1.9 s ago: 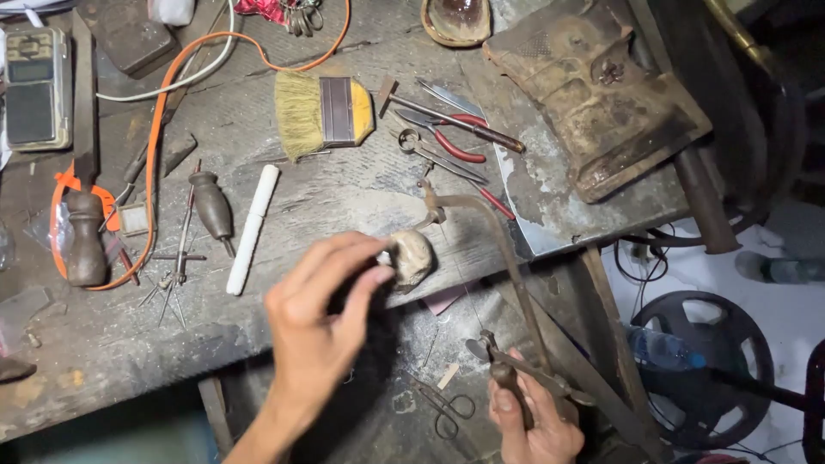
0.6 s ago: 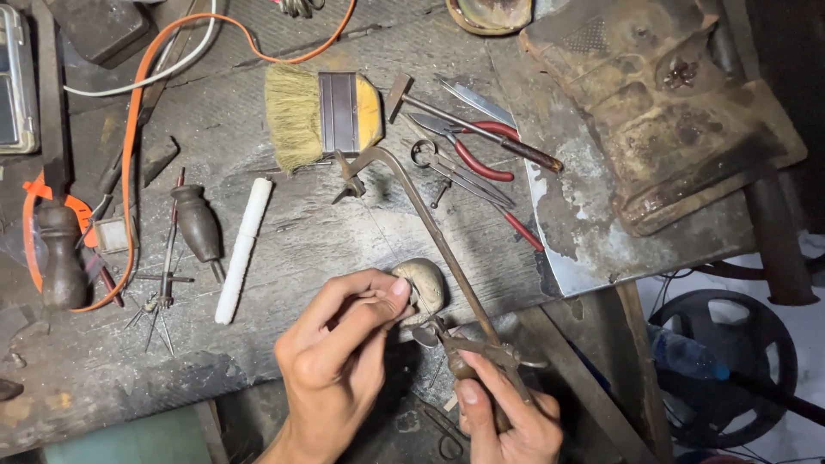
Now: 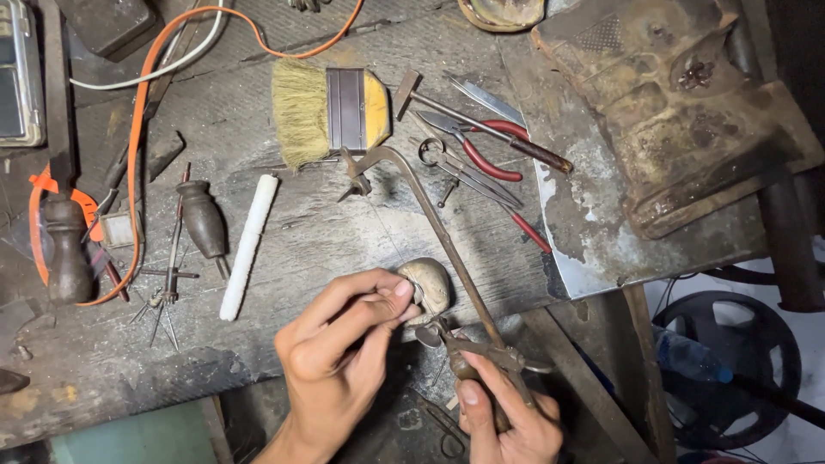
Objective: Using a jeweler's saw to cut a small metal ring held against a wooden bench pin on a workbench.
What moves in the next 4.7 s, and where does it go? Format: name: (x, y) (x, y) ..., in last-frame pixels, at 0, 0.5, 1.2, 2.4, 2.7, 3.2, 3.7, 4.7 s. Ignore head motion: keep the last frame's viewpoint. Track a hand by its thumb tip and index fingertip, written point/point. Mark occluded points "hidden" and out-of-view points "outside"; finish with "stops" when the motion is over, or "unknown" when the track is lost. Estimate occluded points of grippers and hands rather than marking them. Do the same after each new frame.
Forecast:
jeweler's saw: (463, 276) (474, 291) (488, 325) (482, 319) (488, 330) (480, 317) (494, 337) (491, 333)
right hand: (469, 380)/(471, 357) (476, 388)/(472, 366) (479, 416)/(472, 390) (486, 412)/(484, 386) (497, 418)/(488, 401) (494, 410)/(487, 386) (522, 435)/(505, 412) (501, 451)/(485, 414)

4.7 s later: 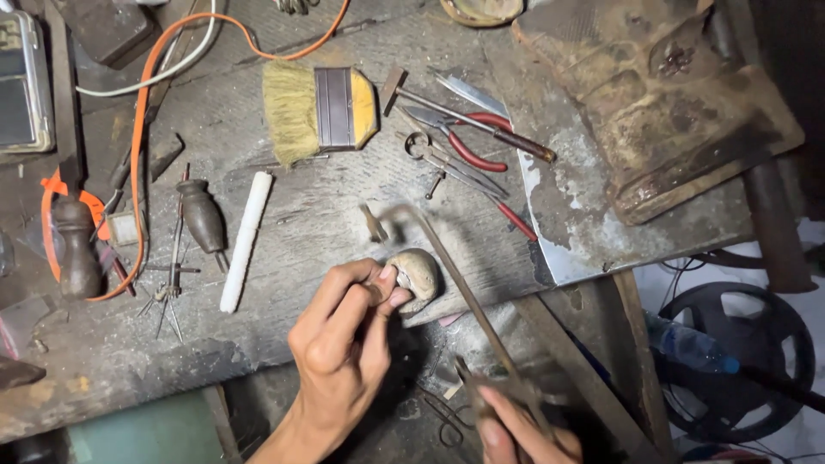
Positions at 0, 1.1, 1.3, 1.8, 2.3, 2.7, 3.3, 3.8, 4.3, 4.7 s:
jeweler's saw: (483, 322) (474, 307) (485, 325) (476, 307) (486, 327) (478, 314) (480, 318) (478, 320) (482, 325) (483, 327)
right hand: (494, 436)/(478, 401) (479, 404)/(474, 377) (493, 425)/(484, 400) (476, 401)/(469, 377) (494, 429)/(486, 398) (483, 407)/(476, 382) (484, 412)/(475, 385) (487, 414)/(479, 388) (492, 421)/(480, 393) (492, 421)/(483, 394)

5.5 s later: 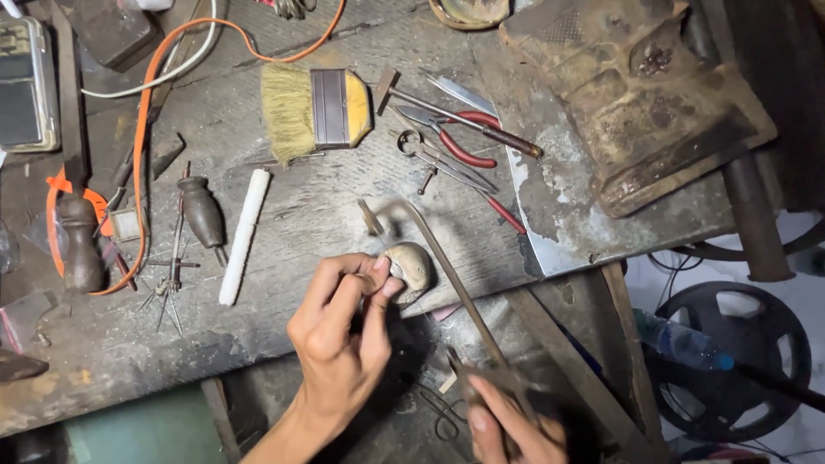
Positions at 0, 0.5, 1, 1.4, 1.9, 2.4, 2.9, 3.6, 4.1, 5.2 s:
jeweler's saw: (470, 311) (477, 320) (462, 299) (460, 296) (473, 320) (475, 324) (464, 304) (474, 329) (575, 301) (457, 286)
left hand: (385, 275)/(377, 296) (392, 281)/(387, 277) (387, 276)/(379, 292) (388, 274)/(375, 300) (385, 274)/(372, 303) (392, 281)/(387, 276) (386, 279)/(383, 288) (388, 278)/(382, 289) (382, 285)/(375, 248) (392, 285)/(386, 278)
right hand: (479, 408)/(469, 383) (486, 411)/(479, 388) (468, 397)/(460, 364) (464, 394)/(460, 364) (471, 430)/(466, 403) (483, 413)/(472, 389) (474, 404)/(468, 379) (490, 414)/(477, 394) (530, 381)/(527, 359) (468, 387)/(463, 357)

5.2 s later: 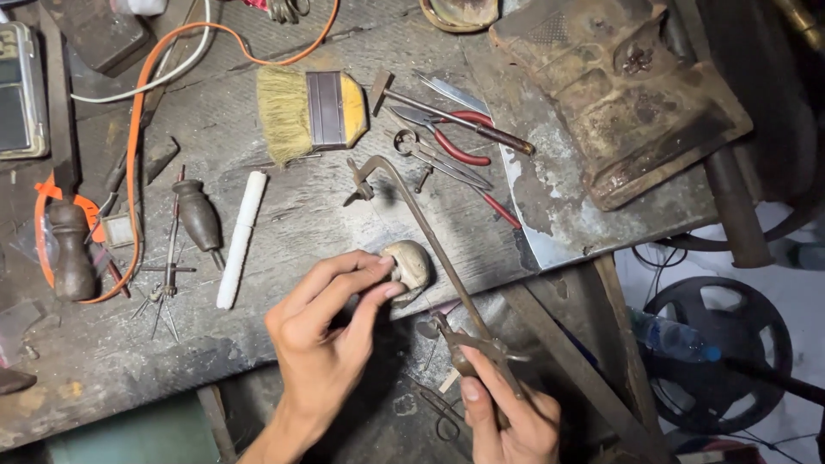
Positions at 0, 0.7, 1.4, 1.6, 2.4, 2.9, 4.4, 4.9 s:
jeweler's saw: (456, 281) (442, 270) (452, 288) (457, 285) (459, 284) (457, 266) (459, 284) (475, 309)
right hand: (471, 380)/(464, 351) (461, 362)/(456, 336) (468, 384)/(462, 361) (475, 377)/(466, 354) (477, 380)/(467, 352) (468, 360)/(465, 336) (479, 374)/(471, 348) (503, 401)/(494, 376)

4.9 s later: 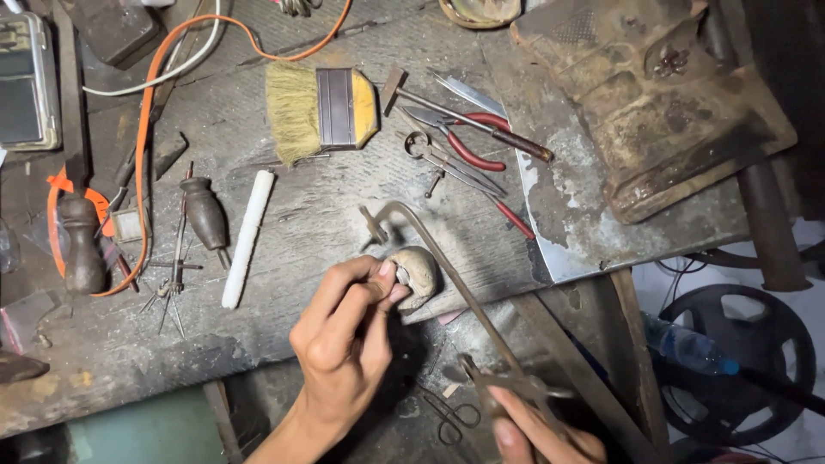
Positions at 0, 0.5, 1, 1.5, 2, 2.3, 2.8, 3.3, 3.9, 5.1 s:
jeweler's saw: (482, 320) (467, 294) (484, 326) (483, 322) (471, 302) (471, 305) (483, 327) (467, 299) (480, 322) (469, 302)
right hand: (507, 417)/(498, 391) (483, 390)/(474, 362) (507, 419)/(489, 396) (502, 415)/(491, 391) (480, 401)/(474, 373) (483, 399)/(476, 374) (503, 419)/(484, 391) (478, 398)/(471, 369) (492, 416)/(480, 388) (478, 401)/(471, 372)

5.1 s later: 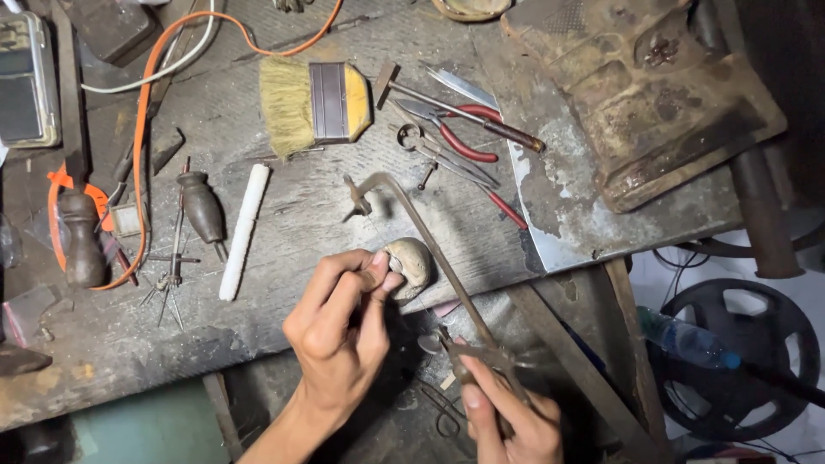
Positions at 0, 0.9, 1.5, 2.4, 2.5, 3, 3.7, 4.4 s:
jeweler's saw: (463, 294) (479, 317) (468, 310) (466, 308) (467, 306) (463, 299) (462, 302) (469, 324)
right hand: (472, 391)/(466, 363) (485, 404)/(476, 379) (486, 398)/(476, 373) (476, 396)/(465, 372) (476, 395)/(468, 375) (473, 395)/(465, 368) (472, 392)/(461, 364) (480, 407)/(467, 385)

